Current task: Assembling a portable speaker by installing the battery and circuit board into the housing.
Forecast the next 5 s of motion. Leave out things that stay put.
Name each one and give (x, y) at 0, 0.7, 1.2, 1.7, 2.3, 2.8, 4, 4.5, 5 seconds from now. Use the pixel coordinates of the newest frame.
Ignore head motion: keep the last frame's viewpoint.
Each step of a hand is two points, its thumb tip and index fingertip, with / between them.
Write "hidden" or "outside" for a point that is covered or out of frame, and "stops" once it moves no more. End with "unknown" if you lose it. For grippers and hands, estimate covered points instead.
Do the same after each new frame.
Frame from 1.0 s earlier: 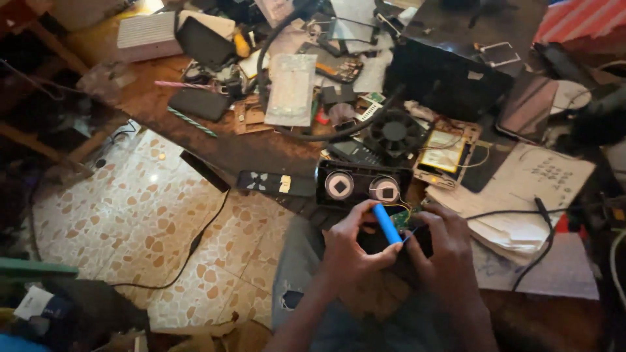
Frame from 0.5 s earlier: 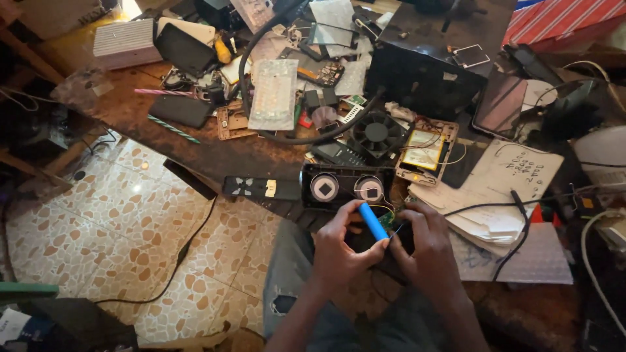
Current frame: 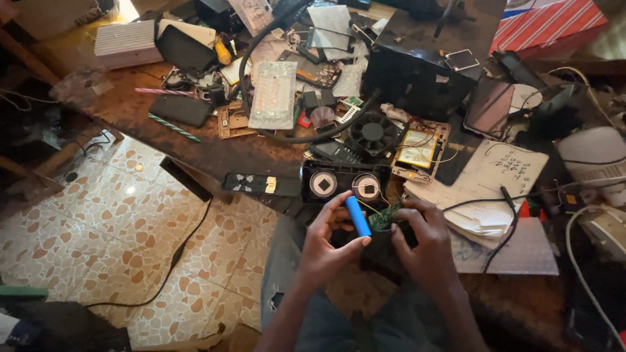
blue cylindrical battery: (358, 217) (266, 136) (290, 102) stops
green circuit board: (382, 219) (382, 221) (385, 221) (386, 219) (378, 222) (372, 231) (372, 231) (395, 237) (408, 248)
black speaker housing with two drivers: (344, 184) (344, 184) (344, 184) (344, 184) (344, 184) (325, 176) (347, 194) stops
left hand: (370, 237)/(351, 192) (282, 155)/(259, 118) (301, 125)/(289, 76) (264, 199)/(261, 172) (252, 170)/(249, 148) (275, 181)/(275, 156) (271, 175)/(267, 161) (354, 249)/(346, 234) (353, 249)/(346, 250)
right hand: (396, 226)/(396, 214) (406, 218)/(403, 215) (406, 219)/(402, 218) (406, 219)/(404, 217) (406, 218)/(404, 215) (347, 217)/(365, 176) (358, 229)/(362, 180) (463, 325)/(453, 317) (451, 337)/(441, 330)

